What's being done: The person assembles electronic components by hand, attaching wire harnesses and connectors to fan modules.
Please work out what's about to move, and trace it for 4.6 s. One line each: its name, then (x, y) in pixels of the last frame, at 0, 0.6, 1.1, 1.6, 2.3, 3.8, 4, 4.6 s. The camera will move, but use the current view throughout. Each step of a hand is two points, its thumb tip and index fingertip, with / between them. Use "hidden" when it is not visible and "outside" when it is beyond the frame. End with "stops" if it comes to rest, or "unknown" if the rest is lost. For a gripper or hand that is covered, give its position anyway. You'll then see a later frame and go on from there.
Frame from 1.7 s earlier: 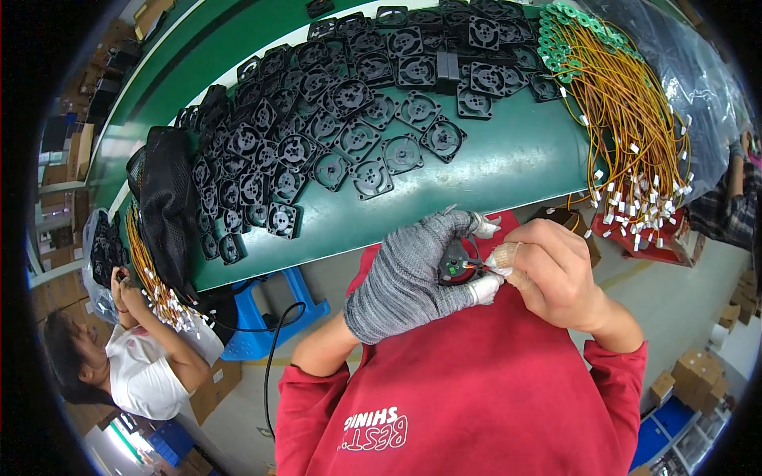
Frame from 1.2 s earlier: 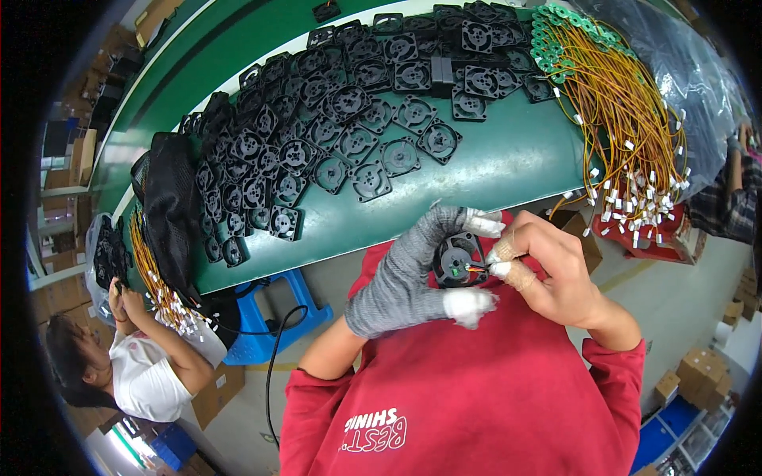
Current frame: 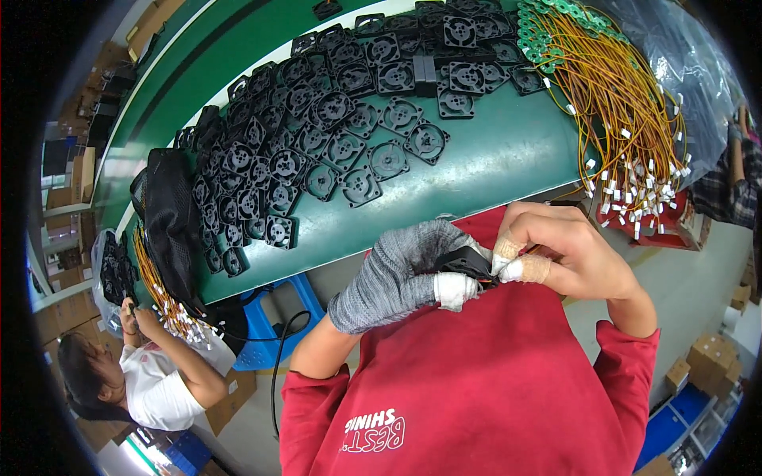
black fan housing with wire: (466, 264) (486, 237) (470, 235) (347, 110) (261, 38) (279, 25) stops
black square fan housing: (425, 142) (425, 142) (425, 142) (425, 142) (425, 142) (466, 178) (466, 203) (473, 237)
left hand: (469, 286)/(476, 259) (474, 271)/(480, 246) (473, 258)/(476, 222) (320, 134)/(313, 90) (266, 37)/(257, 42) (469, 204)/(454, 148) (472, 243)/(448, 174) (464, 272)/(460, 200)
right hand: (508, 279)/(512, 259) (508, 243)/(519, 227) (525, 239)/(523, 223) (647, 131)/(647, 107) (548, 68)/(529, 43) unknown

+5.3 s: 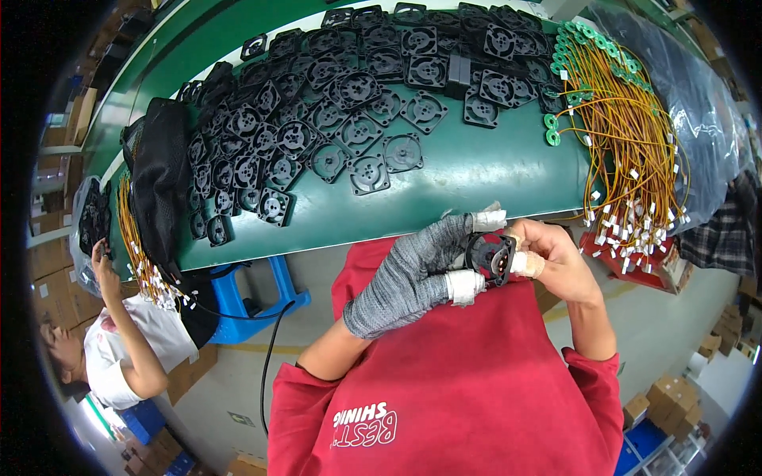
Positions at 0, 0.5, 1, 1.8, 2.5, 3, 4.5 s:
black square fan housing: (491, 258) (491, 259) (478, 252) (478, 252) (474, 264) (475, 263) (457, 266)
orange wire harness with round circuit board: (502, 261) (497, 268) (485, 254) (489, 264) (490, 271) (477, 264) (469, 272)
left hand: (477, 284)/(491, 222) (484, 289)/(494, 219) (475, 259)/(478, 209) (471, 250)/(479, 213) (470, 255)/(485, 226) (474, 301)/(481, 225) (479, 298)/(483, 237)
right hand: (510, 265)/(510, 259) (508, 273)/(510, 265) (498, 271)/(500, 259) (483, 275)/(494, 260) (484, 292)/(484, 283) (502, 271)/(506, 258) (504, 279)/(503, 270)

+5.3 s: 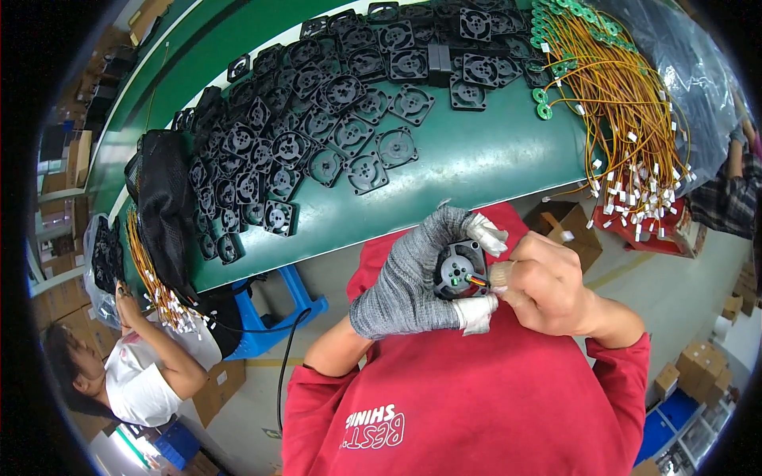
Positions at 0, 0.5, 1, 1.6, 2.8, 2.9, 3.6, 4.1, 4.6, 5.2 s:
black square fan housing: (461, 270) (477, 268) (484, 277) (511, 266) outside outside (293, 0) outside stops
black square fan housing: (396, 146) (396, 146) (396, 146) (396, 146) (396, 146) (396, 146) (396, 146) (398, 152) (435, 176) (479, 242)
orange wire harness with round circuit board: (472, 280) (493, 279) (506, 289) hidden outside outside outside stops
orange wire harness with round circuit board: hidden hidden hidden hidden hidden hidden hidden (554, 99) hidden (506, 244)
left hand: (489, 307)/(490, 240) (496, 307)/(501, 231) (483, 306)/(493, 252) (487, 302)/(497, 277) outside outside (295, 1)/outside (418, 195)/(408, 157) (445, 201)/(439, 149) (472, 269)/(472, 190)
right hand: (499, 286)/(501, 275) (516, 279)/(520, 262) (520, 291)/(520, 274) (518, 272)/(531, 262) (628, 106)/(631, 85) (575, 124)/(573, 102) (551, 123)/(556, 100) (565, 114)/(564, 101) unknown

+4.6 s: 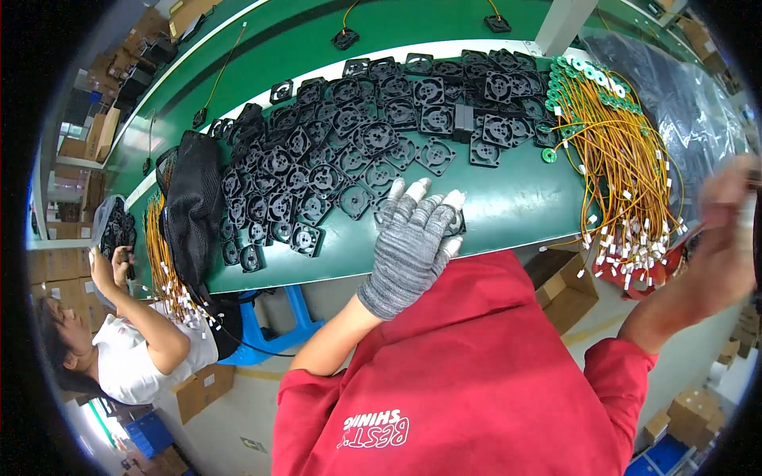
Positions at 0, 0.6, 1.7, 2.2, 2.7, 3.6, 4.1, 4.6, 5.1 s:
black square fan housing: (449, 220) (481, 281) (488, 282) (493, 280) (495, 284) (481, 277) (480, 277) (478, 266) (472, 282)
orange wire harness with round circuit board: (750, 181) (504, 285) (496, 291) (498, 288) (497, 289) (494, 283) (498, 282) (498, 267) (480, 282)
left hand: (456, 242)/(456, 197) (473, 303)/(481, 236) (483, 304)/(495, 238) (488, 309)/(505, 235) (490, 309)/(507, 236) (481, 283)/(491, 247) (485, 283)/(489, 247) (479, 303)/(484, 257) (473, 291)/(491, 238)
right hand: (750, 222)/(743, 167) (504, 293)/(501, 284) (506, 293)/(507, 283) (509, 292)/(512, 284) (506, 293)/(510, 283) (494, 297)/(501, 289) (491, 300)/(489, 290) (508, 276)/(516, 266) (496, 292)/(495, 287)

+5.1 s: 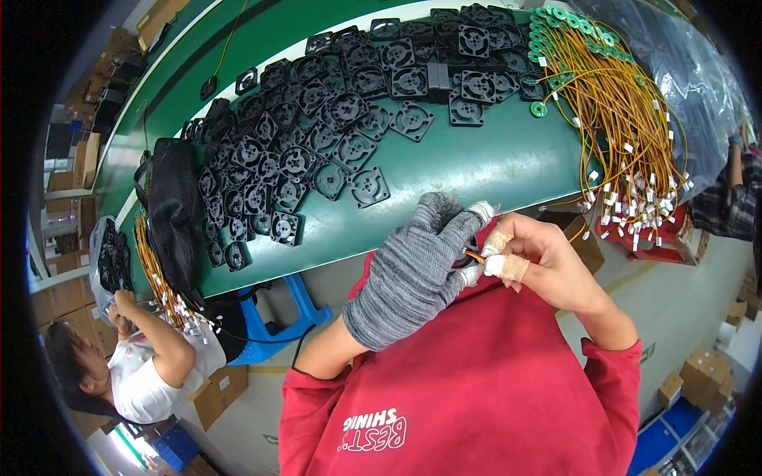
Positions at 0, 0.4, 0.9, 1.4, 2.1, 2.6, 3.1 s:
black square fan housing: (466, 255) (465, 262) (459, 271) (463, 268) (483, 288) (458, 239) (355, 9)
orange wire harness with round circuit board: (474, 255) (470, 265) (466, 276) (480, 280) (516, 273) (500, 238) outside
left hand: (468, 264)/(481, 204) (464, 267)/(473, 227) (474, 274)/(482, 244) (469, 299)/(484, 226) (468, 297)/(491, 272) (473, 258)/(474, 224) (328, 9)/outside
right hand: (493, 265)/(491, 259) (499, 273)/(497, 262) (497, 278)/(492, 267) (504, 278)/(513, 266) (511, 283)/(519, 268) (519, 239)/(520, 230) (619, 105)/(620, 86)

